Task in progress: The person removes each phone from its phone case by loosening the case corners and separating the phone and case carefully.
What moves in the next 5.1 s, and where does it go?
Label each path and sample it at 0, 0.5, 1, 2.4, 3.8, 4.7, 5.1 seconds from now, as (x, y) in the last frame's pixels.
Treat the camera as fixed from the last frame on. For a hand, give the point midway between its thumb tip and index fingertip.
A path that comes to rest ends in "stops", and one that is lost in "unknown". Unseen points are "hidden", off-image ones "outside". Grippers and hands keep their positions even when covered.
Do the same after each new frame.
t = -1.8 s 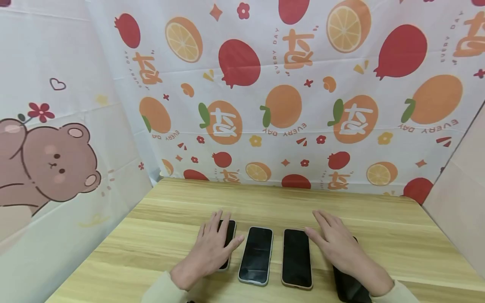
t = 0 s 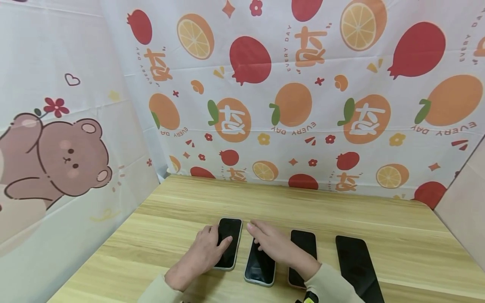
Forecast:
black-screen smartphone: (228, 243) (228, 243) (228, 243) (228, 236) (264, 240) (271, 245) (266, 245)
light blue phone case: (228, 245) (228, 245) (228, 245) (228, 238) (264, 242) (271, 246) (266, 246)
left hand: (210, 232) (209, 238) (208, 237) (211, 230) (250, 232) (257, 236) (253, 235)
right hand: (235, 223) (232, 224) (229, 226) (234, 225) (265, 217) (272, 214) (270, 215)

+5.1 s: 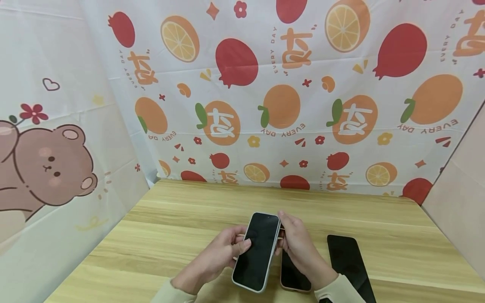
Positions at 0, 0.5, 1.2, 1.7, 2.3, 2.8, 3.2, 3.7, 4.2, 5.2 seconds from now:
black-screen smartphone: (256, 251) (256, 246) (253, 237) (255, 238) (256, 237) (256, 237) (255, 236) (258, 235) (261, 238) (262, 238)
light blue phone case: (256, 252) (256, 248) (253, 239) (255, 239) (256, 239) (256, 238) (256, 238) (259, 237) (260, 240) (260, 241)
left hand: (244, 240) (242, 236) (236, 230) (237, 231) (237, 230) (239, 231) (238, 231) (241, 230) (242, 233) (239, 233)
right hand: (261, 219) (259, 217) (248, 260) (253, 255) (253, 256) (253, 256) (252, 257) (261, 250) (258, 251) (259, 244)

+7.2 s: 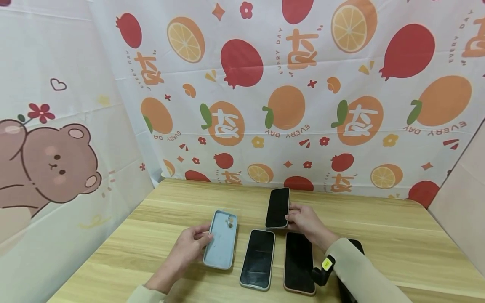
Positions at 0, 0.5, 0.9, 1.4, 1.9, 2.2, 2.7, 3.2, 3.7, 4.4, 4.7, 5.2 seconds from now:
black-screen smartphone: (258, 258) (258, 258) (258, 258) (258, 258) (258, 258) (258, 258) (258, 258) (258, 258) (259, 262) (267, 262) (271, 266) (273, 266)
pale gray-blue phone case: (258, 260) (258, 260) (258, 260) (258, 260) (258, 260) (258, 260) (258, 260) (258, 260) (259, 265) (267, 265) (272, 269) (275, 269)
left hand: (199, 232) (200, 237) (200, 241) (198, 244) (197, 239) (212, 234) (232, 242) (238, 245) (237, 246) (242, 242) stops
right hand: (274, 212) (276, 212) (274, 211) (273, 211) (274, 213) (269, 222) (263, 241) (265, 247) stops

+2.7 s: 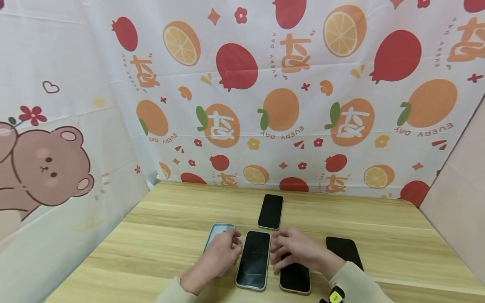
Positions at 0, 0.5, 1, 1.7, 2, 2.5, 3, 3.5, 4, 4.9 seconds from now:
black-screen smartphone: (253, 259) (253, 259) (254, 259) (257, 257) (259, 260) (257, 260) (264, 261) (274, 263) stops
pale gray-blue phone case: (253, 261) (253, 261) (254, 261) (256, 259) (258, 261) (257, 261) (264, 262) (274, 264) stops
left hand: (229, 243) (234, 246) (233, 247) (239, 243) (244, 243) (242, 244) (247, 244) (258, 250) stops
right hand: (259, 242) (262, 248) (263, 247) (263, 246) (263, 249) (263, 247) (268, 238) (273, 234) (272, 234) (276, 232)

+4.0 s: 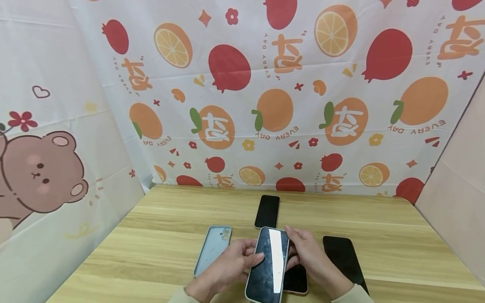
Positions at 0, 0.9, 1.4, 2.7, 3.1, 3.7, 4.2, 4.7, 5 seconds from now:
black-screen smartphone: (268, 265) (270, 264) (273, 263) (268, 249) stops
pale gray-blue phone case: (268, 267) (270, 266) (273, 265) (268, 250) stops
left hand: (254, 252) (256, 251) (256, 254) (248, 243) stops
right hand: (267, 234) (271, 233) (272, 230) (268, 265) (268, 267) (265, 268) (266, 269) (265, 269) (269, 262)

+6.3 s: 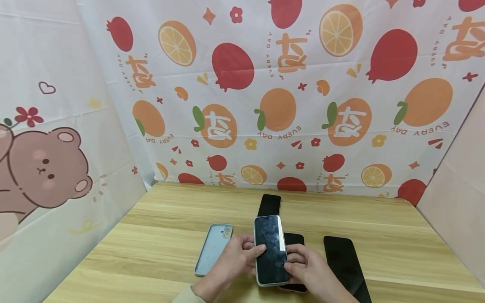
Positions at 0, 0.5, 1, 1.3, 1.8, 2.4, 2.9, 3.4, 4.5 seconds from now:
black-screen smartphone: (271, 249) (275, 245) (287, 233) (295, 223) (296, 213) stops
pale gray-blue phone case: (271, 252) (272, 249) (257, 244) (251, 247) (253, 252) (253, 254) (256, 256) stops
left hand: (253, 247) (249, 244) (235, 238) (233, 239) (235, 242) (235, 246) (237, 245) (245, 242) (266, 246)
right hand: (272, 259) (274, 253) (287, 240) (294, 230) (294, 218) (294, 218) (292, 216) (294, 222) (294, 251)

